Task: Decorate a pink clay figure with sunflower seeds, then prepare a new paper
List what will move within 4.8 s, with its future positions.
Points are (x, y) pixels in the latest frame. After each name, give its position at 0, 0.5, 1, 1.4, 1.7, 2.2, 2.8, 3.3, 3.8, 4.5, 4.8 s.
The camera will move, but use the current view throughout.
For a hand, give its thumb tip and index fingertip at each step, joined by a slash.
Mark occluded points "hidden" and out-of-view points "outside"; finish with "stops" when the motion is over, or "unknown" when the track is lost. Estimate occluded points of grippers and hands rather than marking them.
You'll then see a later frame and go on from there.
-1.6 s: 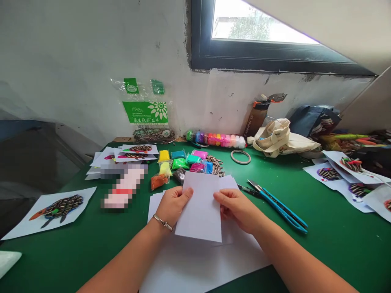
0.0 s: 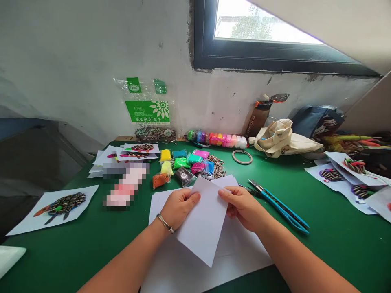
small white paper sheet: (204, 218) (200, 226) (203, 214) (202, 206) (200, 209) (200, 205) stops
blue utility knife: (277, 203) (277, 203) (277, 203) (277, 203) (273, 199) (267, 194) (243, 206) (242, 206) (237, 204) (230, 194) (230, 194)
left hand: (203, 195)/(198, 206) (200, 198)/(193, 209) (185, 183)/(177, 197) (209, 210)/(211, 206) (212, 226)/(214, 208) (216, 231)/(215, 203) (213, 223)/(214, 200) stops
right hand: (219, 191)/(221, 202) (215, 195)/(220, 206) (220, 191)/(221, 197) (217, 193)/(219, 203) (241, 183)/(241, 185) (270, 196)/(266, 189) (250, 207)/(235, 197) (248, 208)/(235, 197) (243, 206)/(231, 195) (235, 195)/(225, 186) (237, 196)/(225, 186)

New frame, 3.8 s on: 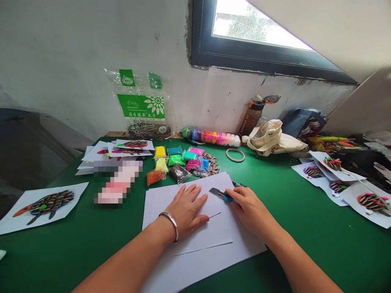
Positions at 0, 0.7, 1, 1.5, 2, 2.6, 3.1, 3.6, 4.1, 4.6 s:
blue utility knife: (230, 199) (224, 190) (224, 190) (224, 190) (223, 192) (226, 193) (225, 193) (225, 195) (227, 193) (226, 192)
left hand: (206, 218)/(207, 197) (207, 219)/(207, 197) (207, 219)/(207, 197) (207, 217)/(207, 197) (204, 214)/(203, 194) (203, 209)/(204, 197) (202, 210)/(203, 195) (202, 209)/(200, 184) (202, 209)/(203, 189) (202, 209)/(203, 189)
right hand: (236, 201)/(225, 192) (229, 192)/(219, 183) (230, 192)/(219, 183) (229, 193)/(220, 183) (229, 195)/(219, 185) (230, 196)/(221, 185) (228, 195)/(219, 185) (228, 197)/(217, 185) (229, 195)/(221, 184) (230, 194)/(222, 182)

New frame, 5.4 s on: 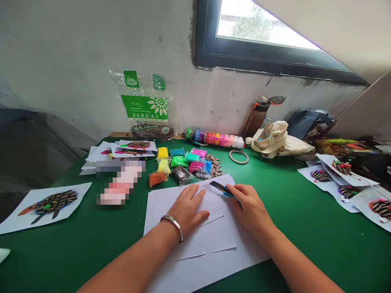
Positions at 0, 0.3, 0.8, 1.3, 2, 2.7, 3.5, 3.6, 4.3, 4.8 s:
blue utility knife: (230, 195) (228, 195) (227, 196) (229, 194) (228, 194) (235, 205) (244, 216) (244, 217) (247, 227) (239, 231)
right hand: (235, 197)/(226, 186) (236, 198)/(224, 187) (233, 198)/(223, 187) (234, 197)/(225, 186) (233, 196)/(223, 186) (235, 204)/(222, 195) (246, 217)/(229, 209) (248, 219)/(231, 211) (253, 231)/(238, 217) (241, 233)/(228, 219)

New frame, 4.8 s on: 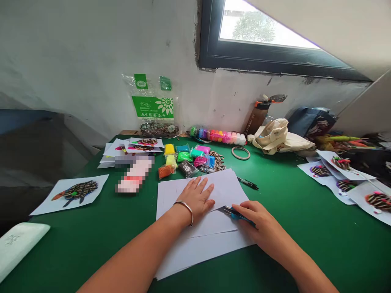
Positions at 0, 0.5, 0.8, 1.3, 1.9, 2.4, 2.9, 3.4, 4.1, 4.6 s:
blue utility knife: (239, 216) (231, 222) (230, 225) (221, 224) (217, 230) (213, 230) (210, 232) (205, 237) (245, 237) (251, 222)
left hand: (214, 201)/(213, 186) (214, 201)/(213, 186) (213, 200)/(213, 186) (212, 198)/(212, 186) (212, 199)/(213, 186) (212, 198)/(213, 186) (211, 196)/(213, 187) (211, 196)/(213, 187) (211, 217)/(213, 193) (210, 212)/(211, 194)
right hand: (241, 218)/(230, 206) (236, 222)/(225, 211) (234, 224)/(221, 212) (228, 226)/(213, 215) (224, 230)/(209, 218) (220, 230)/(205, 218) (215, 231)/(201, 221) (213, 240)/(197, 228) (251, 240)/(238, 224) (258, 227)/(245, 212)

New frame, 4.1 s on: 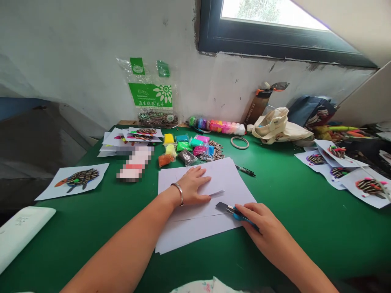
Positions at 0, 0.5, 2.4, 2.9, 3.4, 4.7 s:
blue utility knife: (241, 216) (246, 203) (262, 190) stops
right hand: (246, 220)/(235, 207) (252, 209)/(242, 196) (215, 183)/(211, 188) (212, 177)/(210, 173) (207, 197)/(200, 190) (210, 189)/(205, 191)

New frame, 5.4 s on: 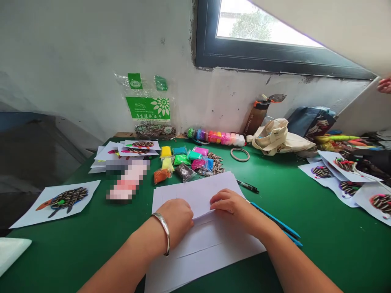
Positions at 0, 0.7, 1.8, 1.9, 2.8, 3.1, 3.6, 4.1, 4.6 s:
black pen: (248, 186) (248, 186) (248, 186) (248, 186) (244, 185) (243, 185) (249, 170) (227, 183) (227, 183)
left hand: (191, 221)/(186, 227) (193, 224)/(188, 224) (187, 225)/(190, 223) (188, 224)/(191, 221) (188, 222)/(192, 221) (188, 222)/(192, 223) (189, 225)/(192, 224) (187, 227)/(192, 224) (191, 237)/(194, 226)
right hand: (215, 210)/(209, 214) (215, 211)/(210, 215) (215, 214)/(212, 220) (215, 214)/(211, 219) (227, 196)/(221, 192) (242, 186)/(237, 178) (251, 176)/(247, 172) (223, 191)/(220, 190) (227, 184)/(220, 178)

